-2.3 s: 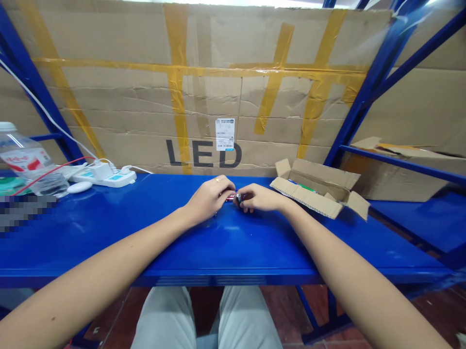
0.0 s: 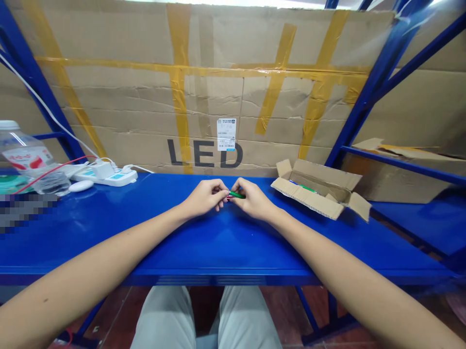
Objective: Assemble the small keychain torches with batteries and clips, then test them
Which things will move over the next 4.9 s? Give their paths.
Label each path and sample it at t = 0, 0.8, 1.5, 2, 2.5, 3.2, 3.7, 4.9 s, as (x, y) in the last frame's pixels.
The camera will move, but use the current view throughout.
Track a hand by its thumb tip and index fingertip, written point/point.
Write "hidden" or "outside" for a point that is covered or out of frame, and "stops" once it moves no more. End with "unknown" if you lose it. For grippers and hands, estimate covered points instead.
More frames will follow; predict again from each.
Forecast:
green keychain torch: (236, 195) (239, 201) (226, 187) (224, 189) (224, 189) (226, 189) (231, 189) (230, 185)
metal keychain clip with end cap: hidden hidden hidden (250, 199) (234, 193) (234, 189) hidden hidden
left hand: (230, 192)/(227, 197) (231, 199)/(234, 203) (229, 189)/(231, 188) (228, 191)/(230, 191) (231, 191)/(228, 196) (227, 192)/(229, 192) (226, 192)/(228, 192) (204, 159)/(224, 173)
right hand: (228, 198)/(234, 194) (234, 198)/(237, 203) (232, 179)/(234, 184) (253, 202)/(254, 201) (231, 195)/(238, 196) (236, 189)/(239, 191) (238, 191)/(237, 194) (232, 187)/(229, 194)

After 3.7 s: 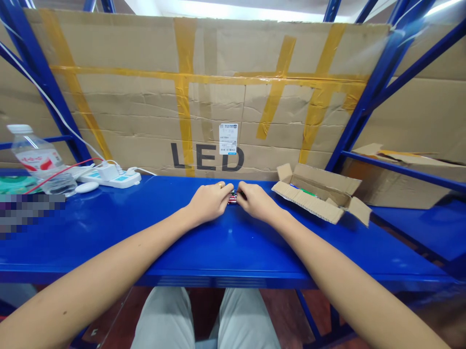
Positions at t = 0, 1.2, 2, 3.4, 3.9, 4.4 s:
left hand: (228, 195)/(230, 195) (207, 163)/(226, 177) (200, 161)/(224, 172) (204, 163)/(228, 176) stops
right hand: (239, 194)/(239, 197) (234, 191)/(230, 197) (231, 197)/(226, 203) (230, 200)/(222, 202) (229, 200)/(222, 203) (234, 195)/(233, 204)

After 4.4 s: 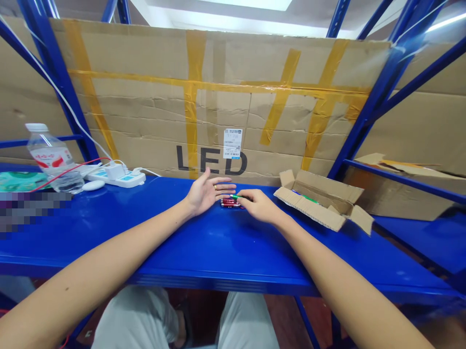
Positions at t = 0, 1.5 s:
left hand: (210, 166)/(232, 179) (212, 191)/(214, 195)
right hand: (238, 199)/(237, 207) (231, 191)/(227, 190)

